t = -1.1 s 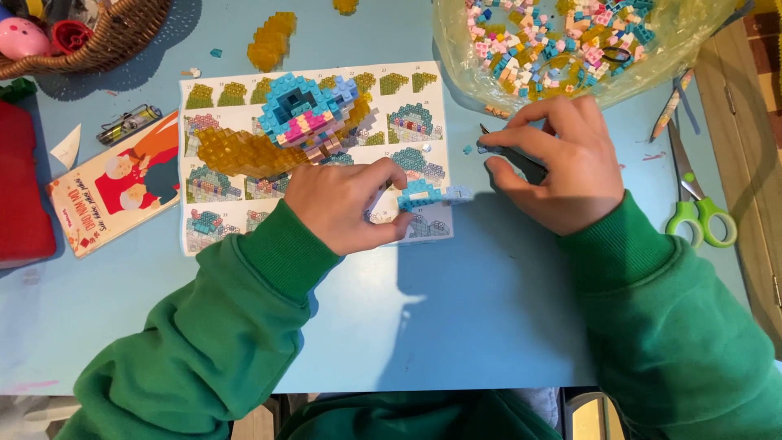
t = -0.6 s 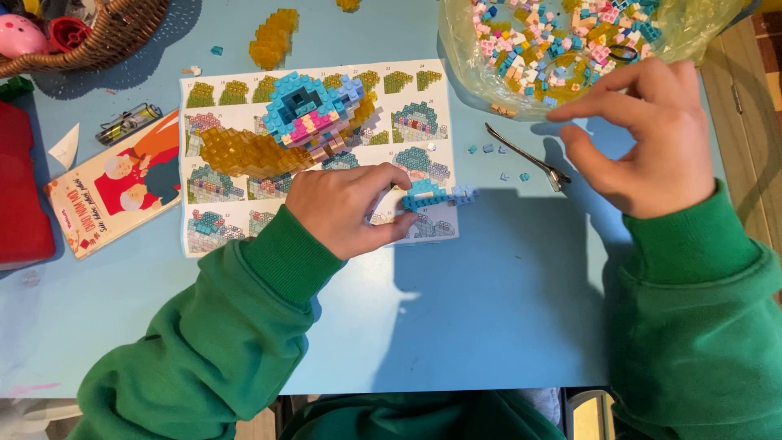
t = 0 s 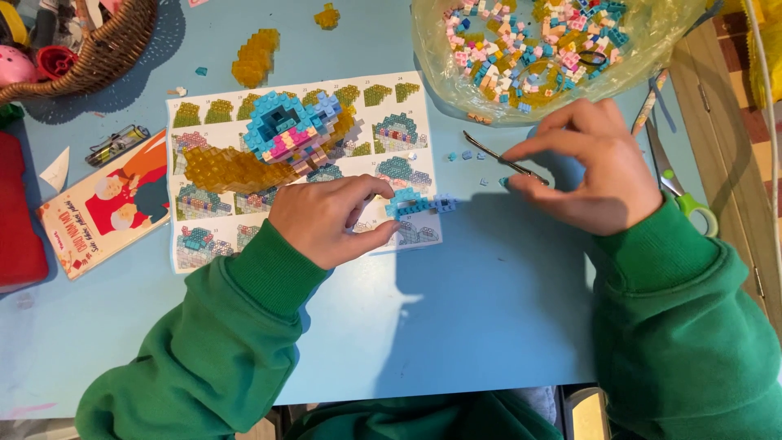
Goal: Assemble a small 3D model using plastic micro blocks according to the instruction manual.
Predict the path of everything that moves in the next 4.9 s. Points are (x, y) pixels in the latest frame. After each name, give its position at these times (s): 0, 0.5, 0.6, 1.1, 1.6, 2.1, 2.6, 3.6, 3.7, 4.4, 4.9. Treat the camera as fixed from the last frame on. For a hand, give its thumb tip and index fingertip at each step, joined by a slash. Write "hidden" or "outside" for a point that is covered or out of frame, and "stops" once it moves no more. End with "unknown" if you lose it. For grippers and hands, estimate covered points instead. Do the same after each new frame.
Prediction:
tiny blue micro block: hidden hidden hidden hidden hidden hidden hidden (528, 80) (528, 80) (515, 118) (505, 144)
right hand: (517, 177)/(514, 152) (545, 73)/(525, 74) (537, 83)/(524, 78) (530, 88)/(520, 76) (519, 98)/(517, 78) (521, 95)/(518, 77) (525, 90)/(532, 81) (513, 98)/(516, 81) (513, 98)/(516, 83) (545, 75)/(549, 62) (545, 45)/(541, 34)

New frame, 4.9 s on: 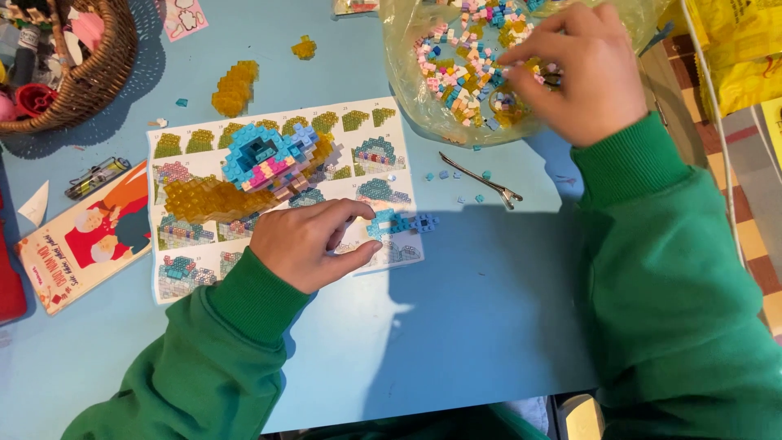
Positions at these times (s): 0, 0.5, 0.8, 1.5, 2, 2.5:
right hand: (510, 68)/(506, 58) (508, 42)/(492, 38) (489, 46)/(493, 38) (476, 121)/(474, 111) (422, 231)/(436, 239) (409, 241)/(411, 231)

